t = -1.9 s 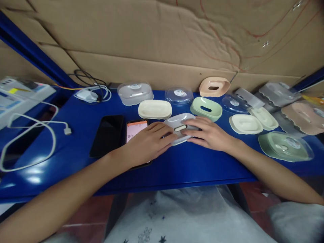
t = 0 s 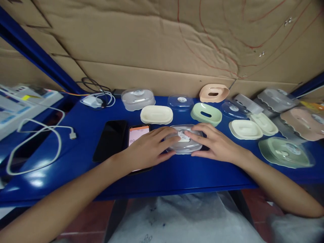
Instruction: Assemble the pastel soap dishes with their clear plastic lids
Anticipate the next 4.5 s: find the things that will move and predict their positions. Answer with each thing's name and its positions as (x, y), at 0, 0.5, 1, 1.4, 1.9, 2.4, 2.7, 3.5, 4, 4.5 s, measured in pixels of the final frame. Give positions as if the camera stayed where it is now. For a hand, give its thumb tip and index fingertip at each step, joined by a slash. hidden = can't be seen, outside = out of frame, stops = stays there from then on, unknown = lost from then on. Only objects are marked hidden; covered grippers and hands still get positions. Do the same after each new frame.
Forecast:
grey slotted soap dish: (183, 142) (182, 141) (181, 136) (139, 94) (136, 93) stops
clear plastic lid: (183, 137) (182, 136) (181, 132) (138, 88) (135, 88) stops
cream soap dish base: (156, 115) (156, 115) (156, 115) (156, 115) (156, 115) (162, 115) (185, 136) (181, 145) hidden hidden
green slotted soap dish: (206, 114) (206, 114) (206, 114) (206, 114) (206, 114) (207, 113) (202, 111) (182, 136) (180, 136) (179, 134)
clear plastic lid: (181, 103) (181, 103) (181, 103) (181, 103) (181, 103) (181, 103) (181, 103) (181, 103) (178, 103) (191, 115)
left hand: (173, 151)/(180, 141) (173, 150)/(180, 140) (174, 147)/(181, 131) (142, 106)/(133, 88) (138, 100)/(126, 83) (164, 131)/(166, 122) (173, 150)/(183, 142) (172, 147)/(176, 143) (171, 148)/(173, 146) (170, 144)/(171, 142)
right hand: (193, 154)/(184, 133) (192, 153)/(183, 134) (193, 148)/(188, 128) (193, 146)/(186, 132) (192, 146)/(184, 134) (199, 128)/(197, 115) (206, 121)/(202, 115) (190, 149)/(178, 140) (185, 114)/(181, 100) (200, 127)/(195, 115)

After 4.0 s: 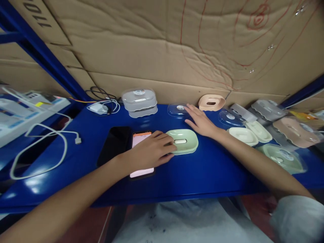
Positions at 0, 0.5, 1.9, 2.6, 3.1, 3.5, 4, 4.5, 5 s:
green slotted soap dish: (181, 141) (180, 140) (179, 130) (175, 111) stops
clear plastic lid: (179, 111) (192, 123) (179, 126) (175, 107) stops
cream soap dish base: (243, 136) (243, 136) (243, 136) (239, 136) (191, 132) (183, 133) (185, 141) (183, 143) (182, 149)
peach slotted soap dish: (212, 103) (212, 103) (212, 103) (212, 103) (212, 103) (211, 102) (206, 114) (195, 126) (182, 140)
left hand: (173, 153)/(174, 152) (171, 149)/(173, 147) (169, 144)/(177, 133) (168, 146)/(171, 142) (173, 155)/(182, 140) (174, 154)/(176, 143) (173, 157)/(174, 151) (170, 151)/(178, 137) (170, 149)/(176, 144)
right hand: (185, 121)/(182, 108) (200, 133)/(195, 123) (187, 140)/(180, 126) (230, 131)/(236, 131) (212, 124)/(208, 113) (214, 111)/(219, 96) (209, 121)/(207, 119) (200, 134)/(195, 129) (186, 154)/(178, 144)

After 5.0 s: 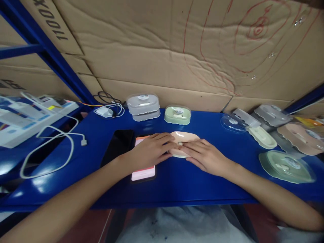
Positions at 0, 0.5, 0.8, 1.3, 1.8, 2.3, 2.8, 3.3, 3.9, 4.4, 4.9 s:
peach slotted soap dish: (183, 144) (183, 140) (191, 117) (185, 142) (186, 144) (186, 145) (186, 146) (184, 147) (183, 145) (181, 115) (178, 108)
clear plastic lid: (233, 123) (233, 123) (233, 123) (233, 123) (233, 122) (207, 125) (195, 133) (185, 142) (184, 141) (183, 110) (178, 103)
left hand: (172, 153)/(178, 148) (167, 143)/(173, 137) (169, 143)/(171, 140) (173, 156)/(179, 150) (172, 158)/(178, 153) (172, 158)/(177, 155) (173, 153)/(181, 142) (172, 154)/(176, 148) (171, 153)/(172, 150) (172, 146)/(179, 137) (172, 149)/(174, 146)
right hand: (187, 158)/(179, 148) (190, 153)/(181, 147) (195, 129)/(188, 122) (191, 156)/(181, 150) (227, 122)/(230, 114) (208, 134)/(209, 122) (201, 142)/(196, 131) (192, 158)/(183, 144) (190, 158)/(182, 142) (188, 127)/(183, 112) (199, 116)/(200, 102)

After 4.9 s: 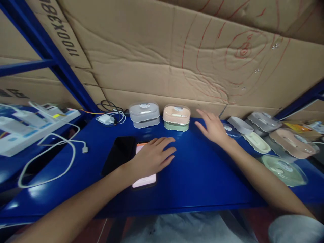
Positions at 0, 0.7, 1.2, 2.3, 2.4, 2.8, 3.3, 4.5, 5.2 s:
clear plastic lid: (229, 129) (185, 148) (181, 150) (176, 146) (176, 146) (175, 146) (175, 143) (175, 143) (181, 143)
grey slotted soap dish: (240, 126) (240, 125) (209, 134) (204, 138) (204, 138) (204, 138) (201, 144) (186, 165) (185, 163)
cream soap dish base: (257, 142) (257, 142) (257, 142) (241, 171) (235, 175) (202, 167) (196, 170) (187, 175) hidden
left hand: (173, 155)/(174, 152) (173, 158)/(178, 154) (171, 159)/(178, 153) (169, 154)/(174, 146) (169, 154)/(174, 146) (170, 155)/(176, 147) (179, 182)/(185, 176) (180, 182)/(181, 173) (173, 151)/(174, 142)
right hand: (197, 123)/(197, 110) (221, 129)/(228, 120) (209, 143)/(203, 135) (223, 160)/(221, 159) (218, 169)/(216, 169) (202, 157)/(195, 153) (201, 153)/(197, 149) (190, 183)/(185, 177) (191, 175)/(183, 159)

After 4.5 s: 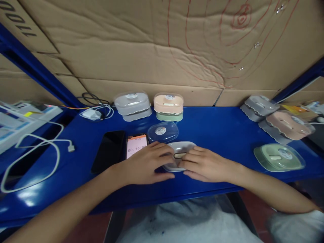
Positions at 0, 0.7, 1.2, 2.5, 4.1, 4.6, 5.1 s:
clear plastic lid: (163, 132) (171, 134) (176, 147) (193, 125) (202, 112) stops
grey slotted soap dish: (180, 156) (178, 154) (176, 153) (193, 129) (202, 116) stops
green slotted soap dish: (278, 158) (278, 158) (278, 158) (278, 158) (267, 160) (187, 150) (188, 150)
clear plastic lid: (281, 154) (281, 154) (281, 154) (281, 154) (269, 156) (188, 144) (198, 129)
left hand: (174, 173)/(174, 164) (165, 143)/(166, 133) (173, 163)/(172, 151) (168, 154)/(173, 146) (168, 154)/(170, 150) (170, 158)/(178, 147) (172, 168)/(176, 157)
right hand: (184, 173)/(179, 167) (185, 165)/(175, 150) (185, 162)/(175, 141) (200, 137)/(194, 123) (266, 172)/(267, 147) (195, 157)/(186, 135) (197, 136)/(196, 123)

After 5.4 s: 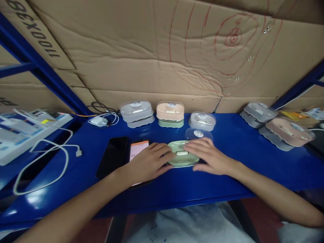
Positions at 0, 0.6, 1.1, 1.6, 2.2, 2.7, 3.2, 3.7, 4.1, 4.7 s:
clear plastic lid: (202, 118) (202, 118) (202, 118) (202, 119) (211, 117) (214, 119) stops
grey slotted soap dish: (202, 122) (202, 122) (202, 122) (202, 122) (202, 122) (207, 125) (220, 115) stops
green slotted soap dish: (182, 154) (190, 140) (222, 120) (232, 119) stops
clear plastic lid: (198, 136) (198, 136) (198, 136) (198, 136) (198, 136) (198, 136) (198, 136) (191, 134) (196, 135) (195, 134)
left hand: (172, 166)/(175, 158) (172, 165)/(181, 159) (172, 168)/(178, 161) (170, 168)/(174, 163) (170, 168)/(172, 164) (170, 167)/(173, 164) (170, 166)/(171, 163) (170, 165)/(169, 164) (170, 174)/(165, 166) (169, 173)/(166, 166)
right hand: (193, 166)/(184, 147) (195, 158)/(185, 150) (220, 123)/(220, 119) (212, 126)/(210, 119) (206, 132)/(201, 125) (214, 125)/(209, 124) (231, 116)/(225, 115) (199, 145)/(193, 135) (195, 148)/(191, 135) (194, 147)/(191, 131)

